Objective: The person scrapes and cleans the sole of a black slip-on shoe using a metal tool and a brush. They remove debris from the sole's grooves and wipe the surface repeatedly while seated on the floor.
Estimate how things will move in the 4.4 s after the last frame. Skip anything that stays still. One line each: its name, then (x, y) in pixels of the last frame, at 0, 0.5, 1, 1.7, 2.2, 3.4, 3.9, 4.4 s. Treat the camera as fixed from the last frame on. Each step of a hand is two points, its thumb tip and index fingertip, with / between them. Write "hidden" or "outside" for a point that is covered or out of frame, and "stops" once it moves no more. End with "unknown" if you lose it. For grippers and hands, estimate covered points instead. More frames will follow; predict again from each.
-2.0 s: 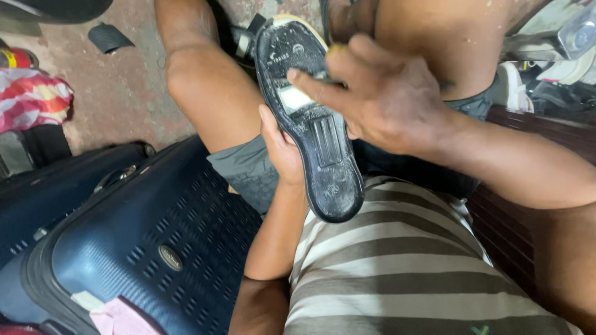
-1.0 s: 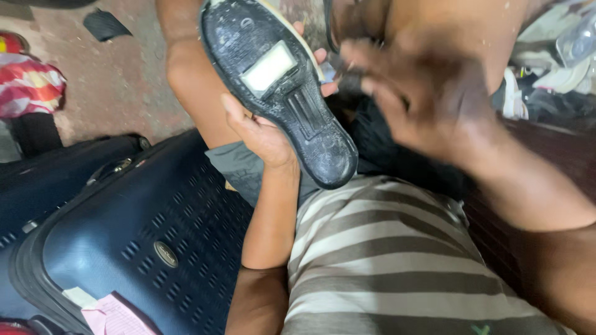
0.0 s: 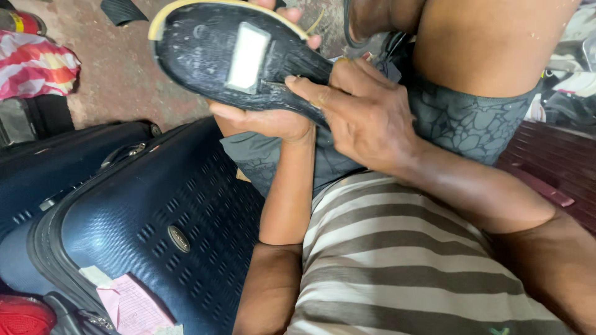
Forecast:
black shoe sole with yellow trim: (259, 63) (259, 65) (266, 65) (270, 63) (280, 62) (265, 71) (256, 80) (254, 82)
metal scraping tool: (281, 85) (283, 104) (292, 82) (283, 99) (299, 81) (271, 102) (276, 112) hidden
left hand: (201, 110)/(232, 12) (198, 113)/(238, 13) (205, 119)/(241, 14) (203, 93)/(252, 14) (205, 91)/(238, 23) (195, 124)/(252, 14) (183, 133)/(226, 12) (186, 151)/(207, 23)
right hand: (325, 105)/(293, 88) (308, 112)/(280, 97) (318, 93)/(304, 75) (326, 102)/(293, 87) (327, 92)/(300, 77) (304, 109)/(277, 101) (312, 116)/(285, 105) (301, 146)/(265, 138)

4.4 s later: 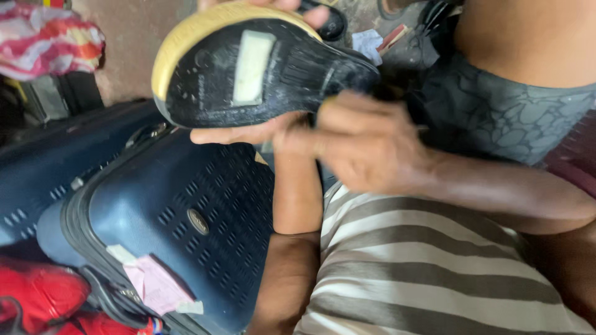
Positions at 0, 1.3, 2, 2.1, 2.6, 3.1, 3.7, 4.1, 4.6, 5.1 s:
black shoe sole with yellow trim: (265, 70) (317, 58) (363, 8) (363, 10) (369, 11) (366, 14) (366, 16) (366, 12) (360, 12) (367, 11)
metal scraping tool: hidden hidden hidden (422, 10) (411, 33) (402, 51) (408, 45) (412, 40) (417, 35) (403, 55)
left hand: (196, 139)/(219, 6) (261, 128)/(324, 15) (347, 81)/outside (350, 84)/outside (364, 70)/outside (354, 81)/outside (345, 73)/outside (339, 58)/outside (340, 66)/outside (354, 64)/outside

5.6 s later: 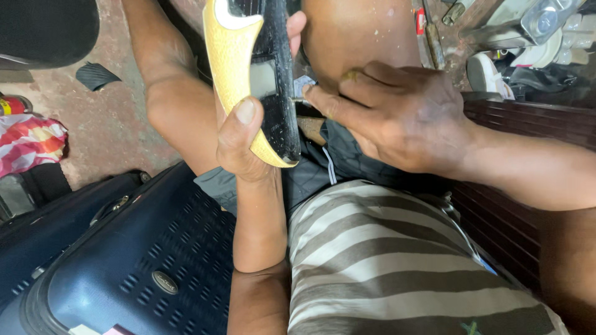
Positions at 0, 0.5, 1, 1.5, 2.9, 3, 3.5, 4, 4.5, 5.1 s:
black shoe sole with yellow trim: (255, 61) (255, 60) (247, 67) (244, 74) (243, 76) (248, 75) (258, 82) (260, 88) outside outside
metal scraping tool: (305, 100) (388, 126) (300, 112) (384, 129) (334, 86) (318, 73) (345, 45) outside outside outside
left hand: (255, 114)/(248, 26) (256, 108)/(219, 8) (257, 128)/(226, 10) (267, 149)/(190, 14) (223, 131)/(247, 29) (232, 131)/(244, 32) (194, 121)/(242, 44) (128, 103)/(269, 45) (168, 102)/outside outside
right hand: (348, 128)/(314, 102) (346, 142)/(306, 118) (343, 133)/(307, 115) (340, 144)/(308, 128) (350, 90)/(333, 74) (349, 77)/(329, 62) (391, 52)/(366, 34) outside outside outside

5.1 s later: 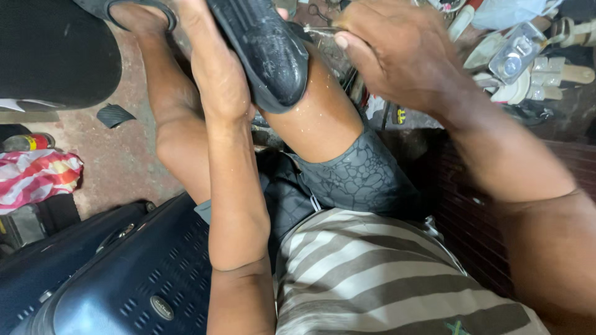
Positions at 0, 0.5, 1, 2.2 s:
black shoe sole with yellow trim: (256, 42) (289, 50) (302, 50) (317, 53)
metal scraping tool: (326, 32) (321, 45) (322, 37) (334, 73)
left hand: (183, 10)/(250, 2) outside/(282, 1) outside outside
right hand: (348, 42)/(353, 42) (345, 47)/(352, 42) (342, 57)/(361, 56) (349, 72)/(372, 75)

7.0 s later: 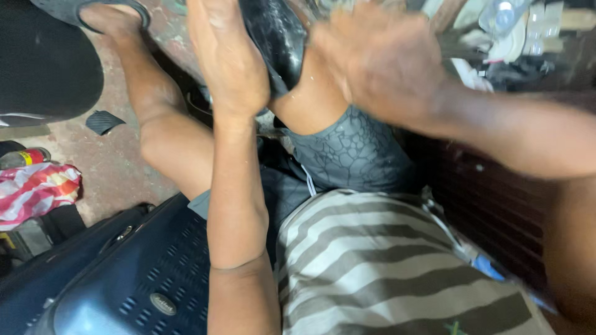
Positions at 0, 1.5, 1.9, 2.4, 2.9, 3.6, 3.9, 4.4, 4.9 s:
black shoe sole with yellow trim: (275, 37) (239, 21) (172, 60) (161, 90) (168, 75) (213, 83) (219, 95) (227, 88) (230, 88)
metal scraping tool: hidden (395, 75) (322, 76) (370, 36) (343, 51) stops
small thin brush: hidden hidden hidden hidden hidden hidden hidden (328, 56) (296, 45)
left hand: outside (219, 44)/(234, 10) (194, 124)/(211, 25) (161, 80)/(178, 59) (177, 47)/(201, 48) (210, 62)/(224, 65) (212, 77)/(218, 93) (244, 62)/(242, 58) (291, 37)/(294, 33)
right hand: (331, 48)/(337, 41) (326, 70)/(330, 53) (334, 84)/(340, 79) (374, 24)/(382, 46) (378, 50)/(392, 35) (351, 71)/(356, 78) (343, 68)/(353, 72) (327, 57)/(328, 56) (293, 37)/(293, 34)

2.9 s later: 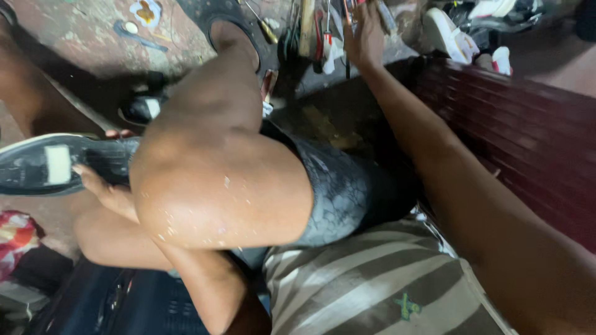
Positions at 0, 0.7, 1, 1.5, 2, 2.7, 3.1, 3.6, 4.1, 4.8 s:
black shoe sole with yellow trim: (74, 165) (140, 112) (154, 112) (160, 114) stops
clear glass bottle: hidden hidden outside hidden hidden hidden hidden hidden outside (207, 13)
small thin brush: hidden hidden hidden (280, 55) (232, 51) (234, 57) (242, 48) hidden hidden outside
left hand: (66, 170)/(102, 137) (123, 112)/(143, 96) (134, 113)/(151, 117) (169, 94)/(165, 84) (223, 40)/(226, 30) (219, 46)/(206, 37) (223, 44)/(217, 34) (201, 25)/(156, 8) outside (217, 42)/outside
right hand: (344, 21)/outside (313, 72)/(321, 76) (303, 75)/(317, 76) (279, 57)/(280, 55) (226, 42)/(224, 39) (236, 31)/(233, 31) (246, 32)/(242, 33) (250, 27)/(249, 31) (256, 20)/(254, 18) outside

